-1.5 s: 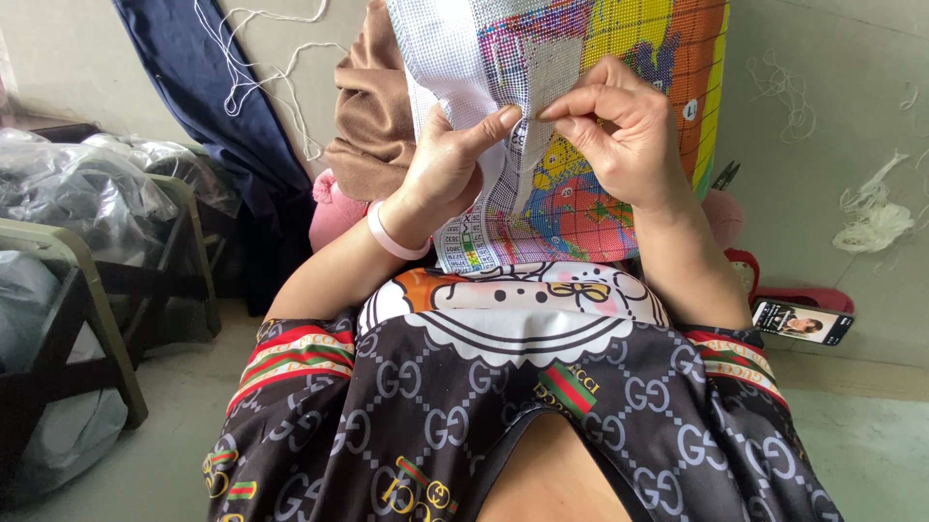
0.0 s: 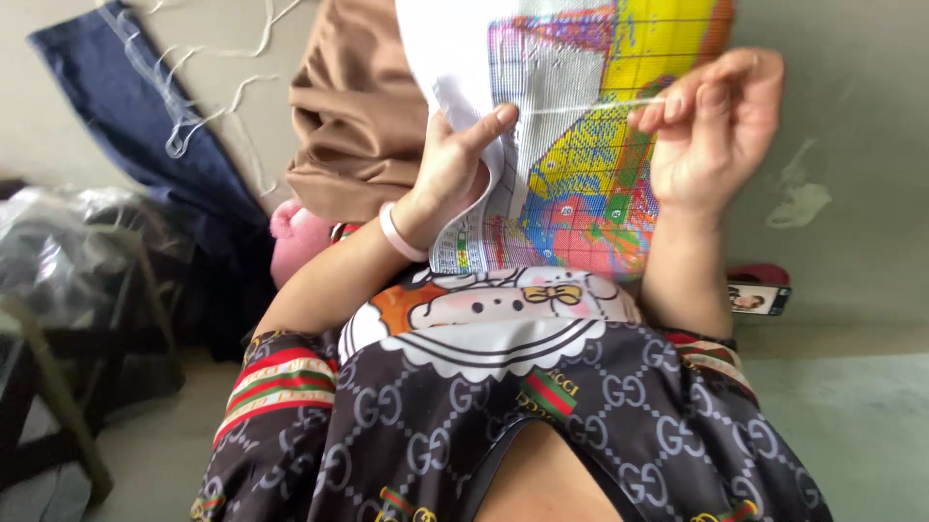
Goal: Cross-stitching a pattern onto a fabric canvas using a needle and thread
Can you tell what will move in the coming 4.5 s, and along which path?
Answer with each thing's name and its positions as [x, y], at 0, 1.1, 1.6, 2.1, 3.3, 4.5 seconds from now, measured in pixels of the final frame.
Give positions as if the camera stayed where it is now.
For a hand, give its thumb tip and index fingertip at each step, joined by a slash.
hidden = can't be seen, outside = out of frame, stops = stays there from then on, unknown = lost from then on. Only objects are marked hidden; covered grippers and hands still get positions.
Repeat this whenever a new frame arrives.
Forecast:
printed cross-stitch canvas: [566, 130] [563, 122] [550, 130] stops
needle with white thread: [617, 104] hidden [586, 119] [575, 82] [522, 115] [521, 113]
left hand: [512, 113]/[501, 73] [460, 78]/[459, 55] [487, 100]/[504, 84] [491, 122]/[494, 99] [500, 131]/[500, 113] [510, 130]/[512, 108]
right hand: [714, 78]/[716, 81] [509, 213]/[502, 218] [683, 99]/[682, 101] [630, 79]/[622, 74] [543, 127]/[532, 121] [520, 121]/[514, 120]

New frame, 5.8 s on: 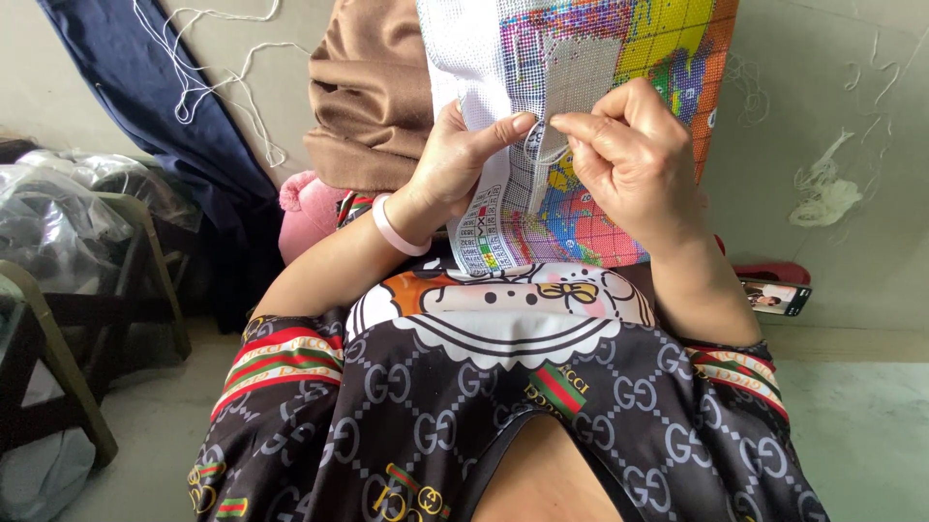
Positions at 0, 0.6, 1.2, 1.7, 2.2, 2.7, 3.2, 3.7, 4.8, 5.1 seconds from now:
needle with white thread: [546, 133] [547, 134] [542, 130] [561, 139] [586, 152] [557, 153] [544, 134] [542, 134] [541, 134] [528, 147]
right hand: [574, 125]/[558, 115] [566, 118]/[563, 116] [568, 115]/[558, 118] [531, 105]/[528, 119] [672, 190]/[664, 184] [584, 140]/[572, 149] [577, 123]/[556, 116] [581, 125]/[555, 116] [556, 119]/[564, 115] [539, 115]/[538, 121]

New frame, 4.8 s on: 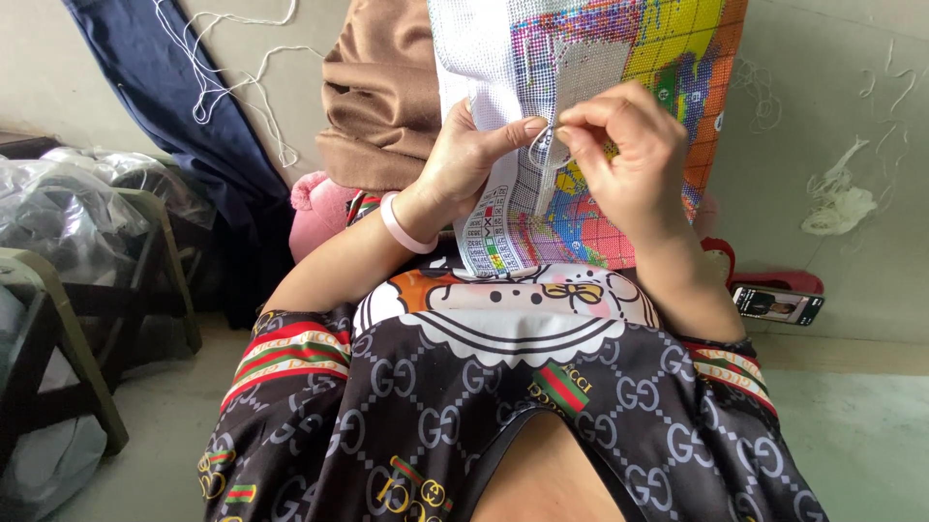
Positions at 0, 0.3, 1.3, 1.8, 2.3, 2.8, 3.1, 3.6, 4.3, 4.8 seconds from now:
needle with white thread: [549, 135] [535, 147] [646, 115] [570, 103] [557, 116] [558, 118] [556, 120] [557, 121] [570, 139] [579, 152]
right hand: [563, 121]/[571, 116] [546, 116]/[545, 122] [730, 111]/[734, 112] [580, 125]/[568, 124] [581, 128]/[562, 123] [576, 119]/[576, 119] [584, 117]/[571, 119] [581, 121]/[569, 121] [544, 108]/[545, 125] [625, 172]/[616, 173]

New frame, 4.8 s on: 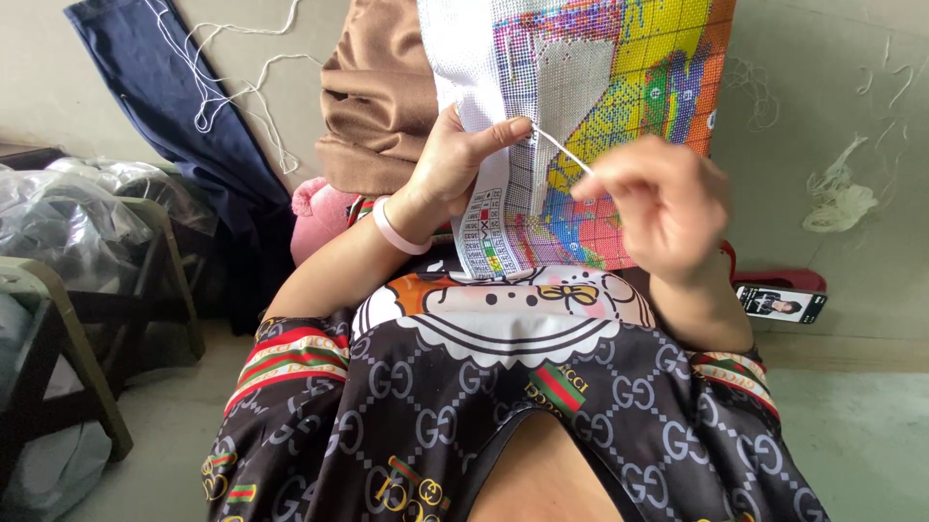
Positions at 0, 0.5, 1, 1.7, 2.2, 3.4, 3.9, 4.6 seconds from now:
needle with white thread: [569, 154] [544, 158] [541, 144] [540, 145] [542, 145] [623, 120] [651, 82] hidden
left hand: [526, 126]/[531, 103] [530, 130]/[534, 107] [531, 131]/[534, 106] [535, 131]/[538, 105] [537, 130]/[540, 103] [532, 125]/[534, 99] [519, 120]/[531, 103] [580, 175]/[591, 122]
right hand: [614, 173]/[606, 173] [577, 146]/[574, 155] [576, 135]/[559, 126] [570, 128]/[570, 127] [569, 128]/[565, 128] [710, 107]/[711, 100] [727, 58]/[728, 59] [607, 100]/[621, 88]

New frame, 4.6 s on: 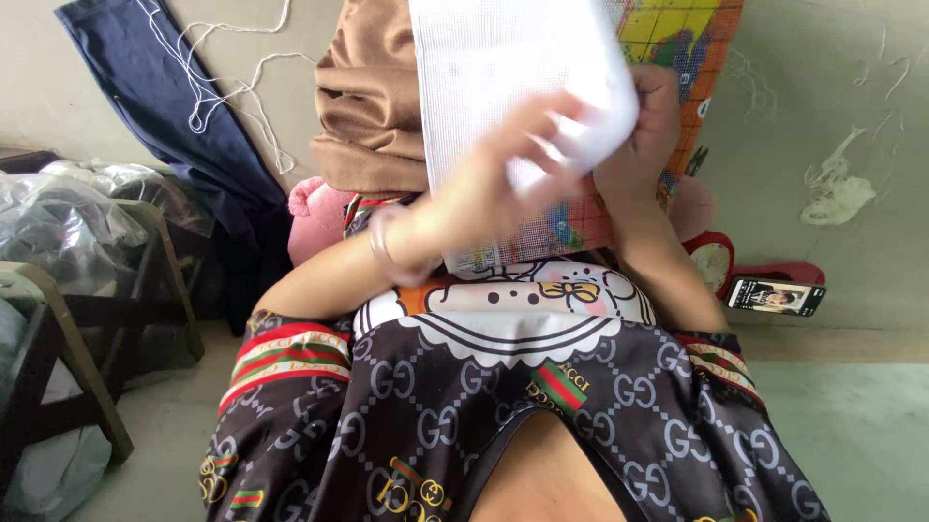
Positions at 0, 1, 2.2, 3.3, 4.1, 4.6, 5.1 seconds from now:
printed cross-stitch canvas: [563, 123] [611, 91] [612, 92] [571, 117] stops
needle with white thread: hidden hidden hidden [569, 84] [562, 103] [522, 149] [577, 116]
left hand: [576, 174]/[586, 121] [596, 305]/[637, 273] [574, 282]/[620, 263] [504, 104]/[498, 57] [525, 88]/[532, 92] [516, 97]/[517, 92] [526, 112]/[511, 106]
right hand: [603, 99]/[616, 86] [625, 173]/[631, 166] [624, 101]/[624, 94] [622, 98]/[617, 97] [599, 121]/[592, 122] [525, 193]/[516, 183] [669, 114]/[665, 116]

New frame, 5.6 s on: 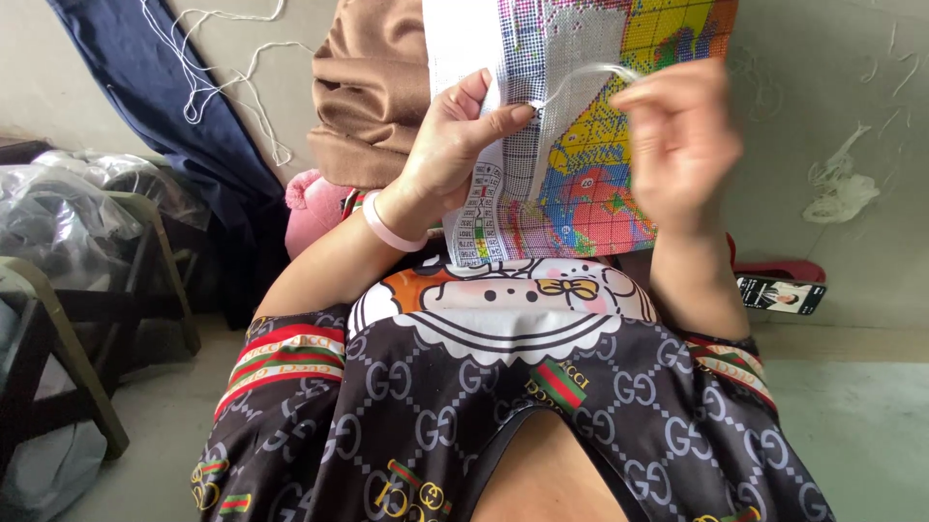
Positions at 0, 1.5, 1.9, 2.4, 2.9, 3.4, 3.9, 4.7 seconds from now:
printed cross-stitch canvas: [569, 123] [668, 130] [701, 135] [584, 111] [564, 117] stops
needle with white thread: [598, 70] [645, 146] [686, 142] [572, 76] [545, 98] [548, 101] [583, 69] [545, 157]
left hand: [528, 113]/[515, 104] [624, 145]/[630, 116] [663, 143]/[665, 115] [537, 95]/[531, 73] [532, 98]/[529, 76] [534, 102]/[535, 85] [532, 106]/[526, 92] [524, 107]/[518, 93]
right hand: [640, 98]/[622, 100] [658, 147]/[649, 153] [685, 154]/[682, 154] [586, 90]/[571, 93] [573, 97]/[559, 97] [571, 99]/[560, 99] [538, 99]/[538, 96] [577, 142]/[571, 149]

